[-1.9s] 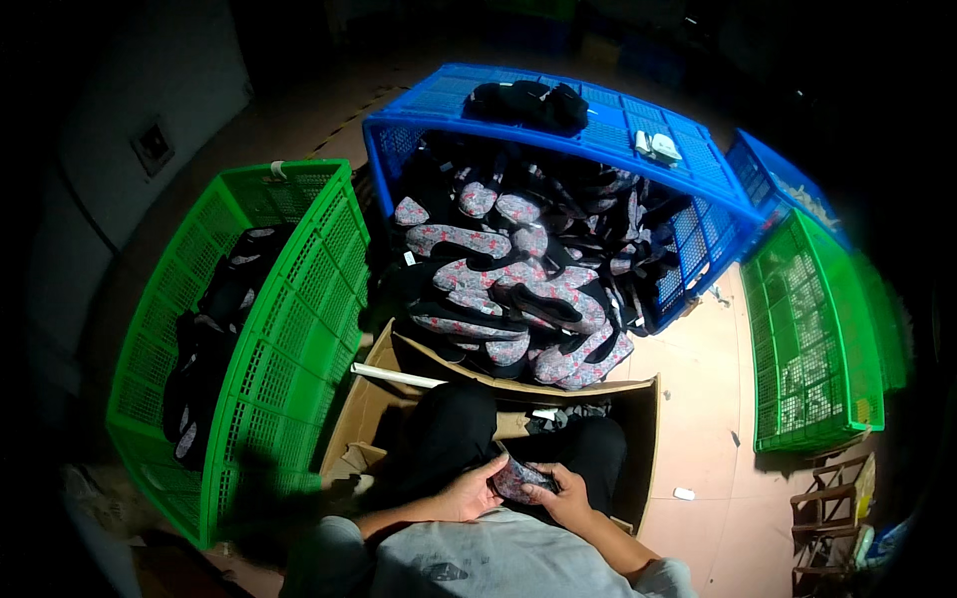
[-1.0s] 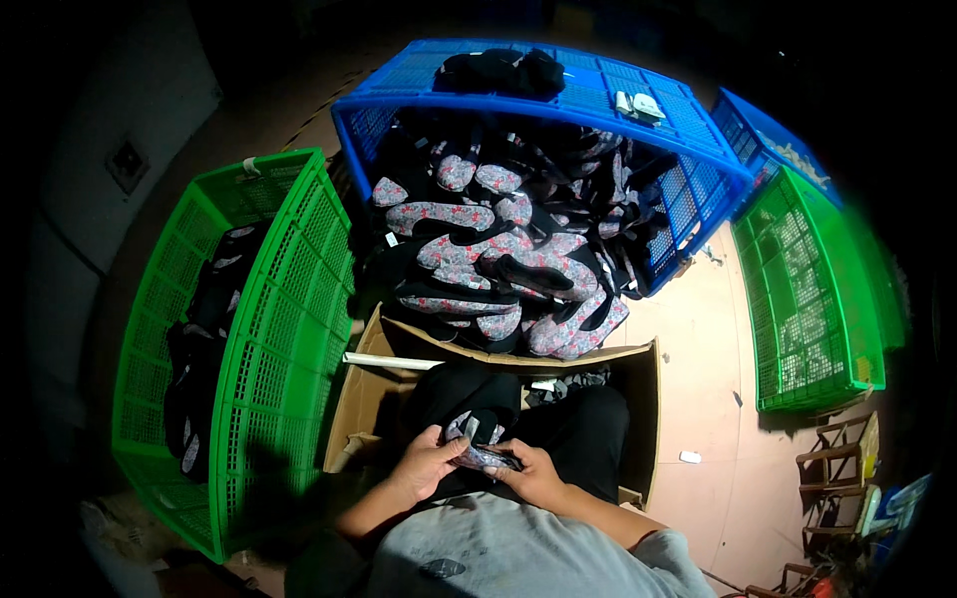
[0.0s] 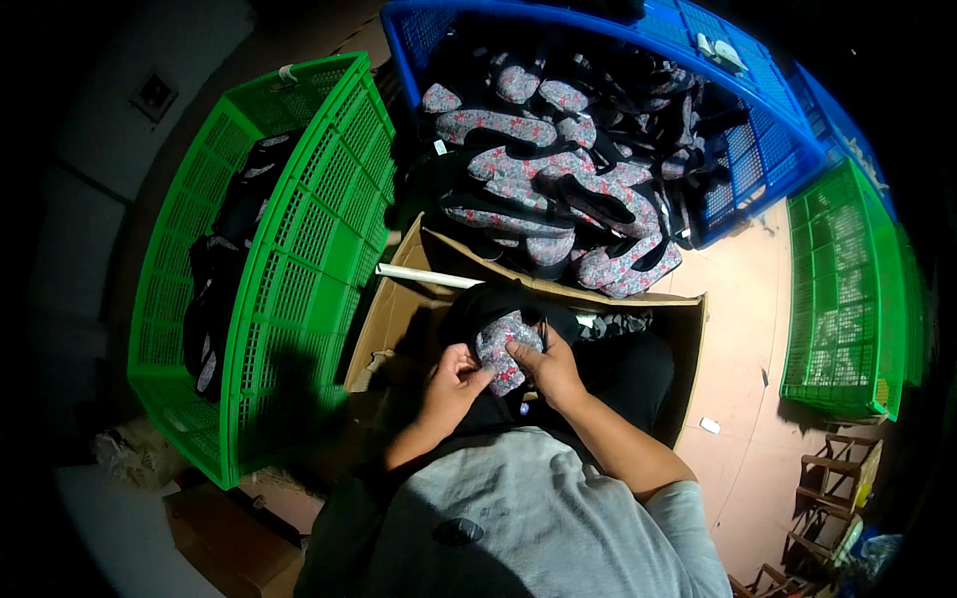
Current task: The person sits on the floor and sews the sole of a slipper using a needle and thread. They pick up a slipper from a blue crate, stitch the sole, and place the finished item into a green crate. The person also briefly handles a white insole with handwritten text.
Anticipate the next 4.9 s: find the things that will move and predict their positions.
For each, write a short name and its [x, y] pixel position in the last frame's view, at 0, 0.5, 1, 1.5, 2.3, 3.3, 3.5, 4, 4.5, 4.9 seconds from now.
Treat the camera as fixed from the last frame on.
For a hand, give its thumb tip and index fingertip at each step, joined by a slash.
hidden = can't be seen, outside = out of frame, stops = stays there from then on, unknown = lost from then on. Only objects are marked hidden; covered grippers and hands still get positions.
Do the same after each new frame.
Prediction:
black slipper with floral lining: [507, 348] [505, 333] [497, 321] [497, 332] [481, 335] [488, 350] [488, 350] [491, 349] stops
small metal thread snips: [543, 338] [546, 312] [540, 290] [540, 323] [514, 343] [534, 330] [536, 328] [516, 326] [547, 317] [594, 307]
left hand: [491, 371]/[477, 352] [498, 368]/[480, 345] [485, 333]/[478, 323] [476, 353]/[463, 346] [488, 339]/[477, 313] [470, 344]/[475, 314] [470, 344]/[476, 314] [475, 335]/[480, 311] [480, 326]/[484, 307] [475, 325]/[481, 308]
right hand: [512, 344]/[512, 339] [512, 317]/[512, 309] [516, 292]/[510, 297] [516, 319]/[520, 313] [498, 348]/[484, 344] [515, 336]/[524, 329] [517, 331]/[524, 316] [506, 335]/[511, 322] [528, 314]/[532, 313] [567, 304]/[566, 305]

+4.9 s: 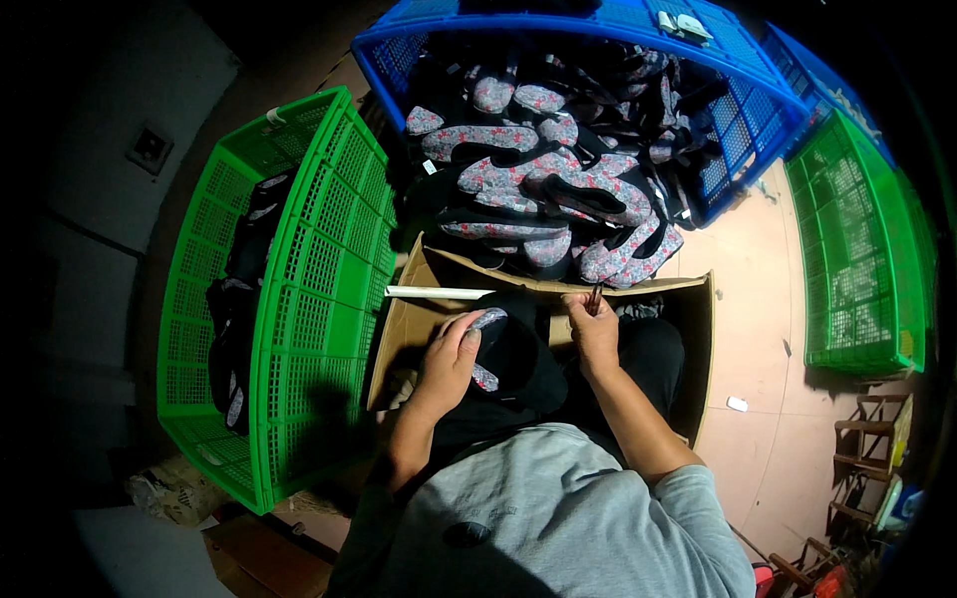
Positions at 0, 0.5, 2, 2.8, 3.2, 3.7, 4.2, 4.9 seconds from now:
black slipper with floral lining: [499, 351] [504, 360] [497, 367] [496, 367] [497, 367] [498, 368] [516, 404] hidden
small metal thread snips: [594, 300] [533, 351] [502, 329] [501, 327] [502, 327] [527, 334] hidden hidden
left hand: [476, 333]/[481, 316] [485, 331]/[486, 311] [490, 310]/[487, 305] [492, 310]/[488, 306] [492, 311]/[489, 306] [484, 312]/[480, 311] [529, 323]/[529, 317] [489, 341]/[491, 320]
right hand: [566, 301]/[566, 302] [523, 355]/[516, 344] [506, 337]/[518, 329] [506, 336]/[518, 329] [506, 336]/[518, 329] [517, 334]/[522, 334] [490, 356]/[499, 342] [520, 343]/[526, 331]

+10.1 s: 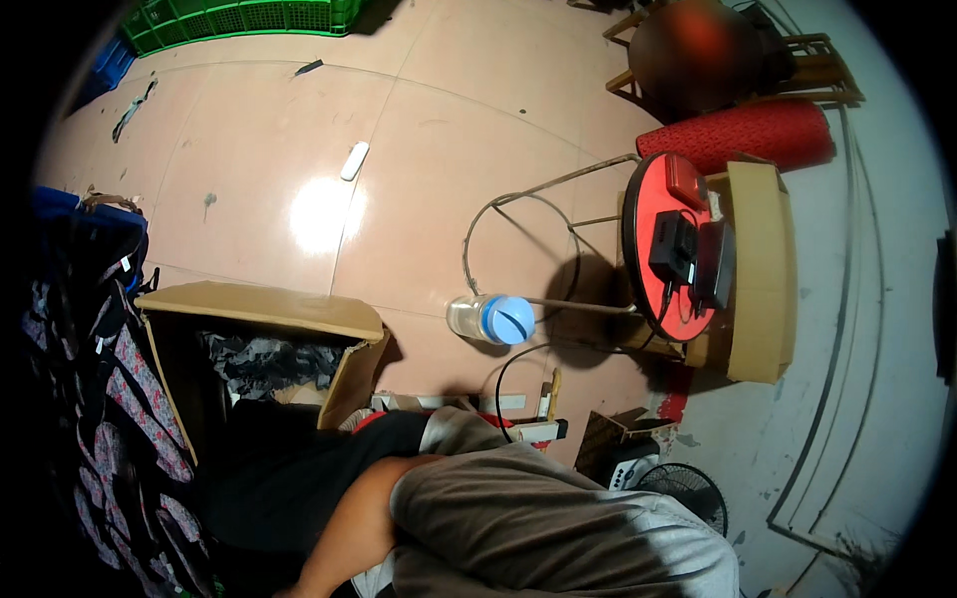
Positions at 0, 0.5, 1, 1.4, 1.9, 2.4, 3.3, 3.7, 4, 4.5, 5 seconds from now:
small metal thread snips: hidden hidden hidden hidden [309, 575] [280, 590] [262, 577] hidden hidden hidden hidden
right hand: outside outside outside outside [329, 585]/[313, 581] outside [278, 589]/[274, 589] outside stops

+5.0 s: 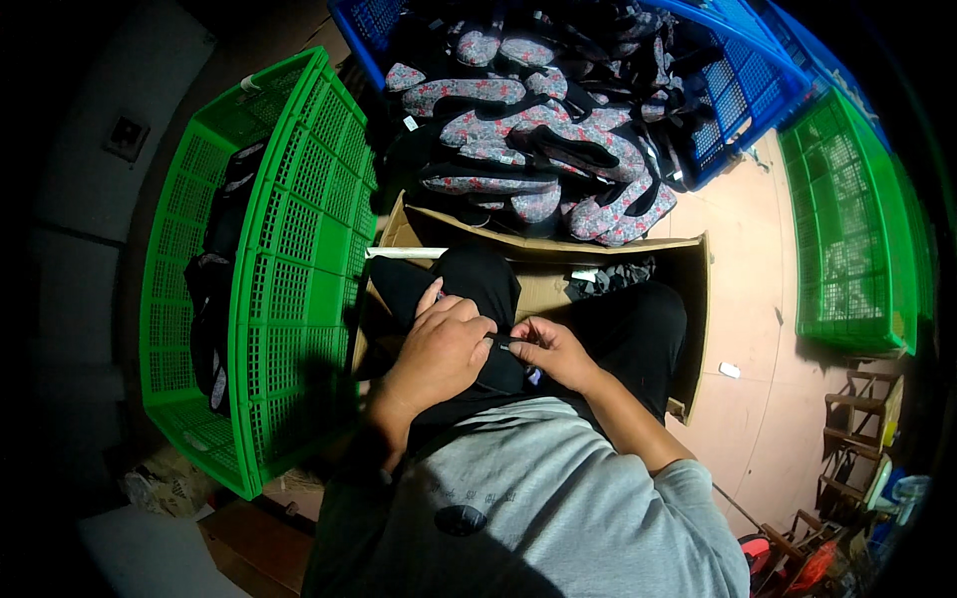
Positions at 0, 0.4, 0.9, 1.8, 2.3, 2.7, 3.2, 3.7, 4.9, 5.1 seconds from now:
black slipper with floral lining: [449, 326] [448, 327] [447, 329] [457, 329] [456, 330] [457, 330] [456, 330] [455, 329] [501, 304] [505, 303]
small metal thread snips: hidden hidden hidden [519, 336] [519, 336] [519, 333] [518, 331] [520, 332] [568, 307] [569, 309]
left hand: [487, 340]/[492, 331] [486, 344]/[489, 335] [488, 352]/[490, 343] [492, 325]/[492, 317] [491, 326]/[491, 317] [491, 325]/[491, 320] [493, 324]/[491, 317] [491, 324]/[491, 319] [522, 339]/[527, 329] [502, 306]/[500, 297]
right hand: [512, 348]/[512, 345] [513, 352]/[513, 345] [513, 354]/[514, 347] [523, 348]/[525, 333] [514, 347]/[520, 331] [511, 346]/[521, 331] [513, 343]/[521, 331] [519, 339]/[523, 329] [540, 322]/[542, 291] [536, 324]/[542, 291]

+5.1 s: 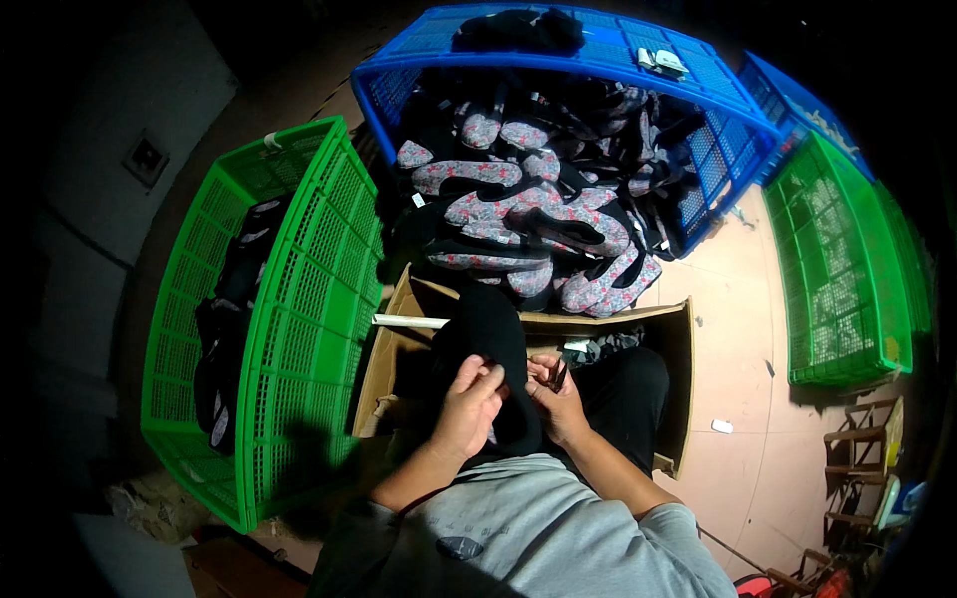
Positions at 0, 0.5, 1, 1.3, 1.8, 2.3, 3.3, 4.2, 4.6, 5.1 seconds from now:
black slipper with floral lining: [499, 368] [497, 369] [495, 372] [508, 381] [537, 393] [560, 375] [547, 342] [519, 389] [445, 358] [235, 235]
small metal thread snips: [558, 374] [582, 354] hidden hidden hidden hidden hidden hidden [544, 409] [541, 406]
left hand: [497, 369]/[495, 362] [460, 387]/[454, 363] [459, 409]/[479, 387] [473, 400]/[484, 381] [537, 367]/[552, 368] [527, 333]/[566, 330] [568, 428]/[552, 422] [490, 333]/[464, 347] [404, 331]/[410, 325] [402, 317]/[407, 305]
right hand: [528, 387]/[534, 358] [574, 350]/[559, 332] [575, 350]/[563, 350] [559, 340]/[545, 341] [570, 353]/[554, 354] [560, 387]/[537, 377] [568, 370]/[548, 373] [555, 388]/[531, 414] [540, 387]/[529, 398] [529, 408]/[520, 415]

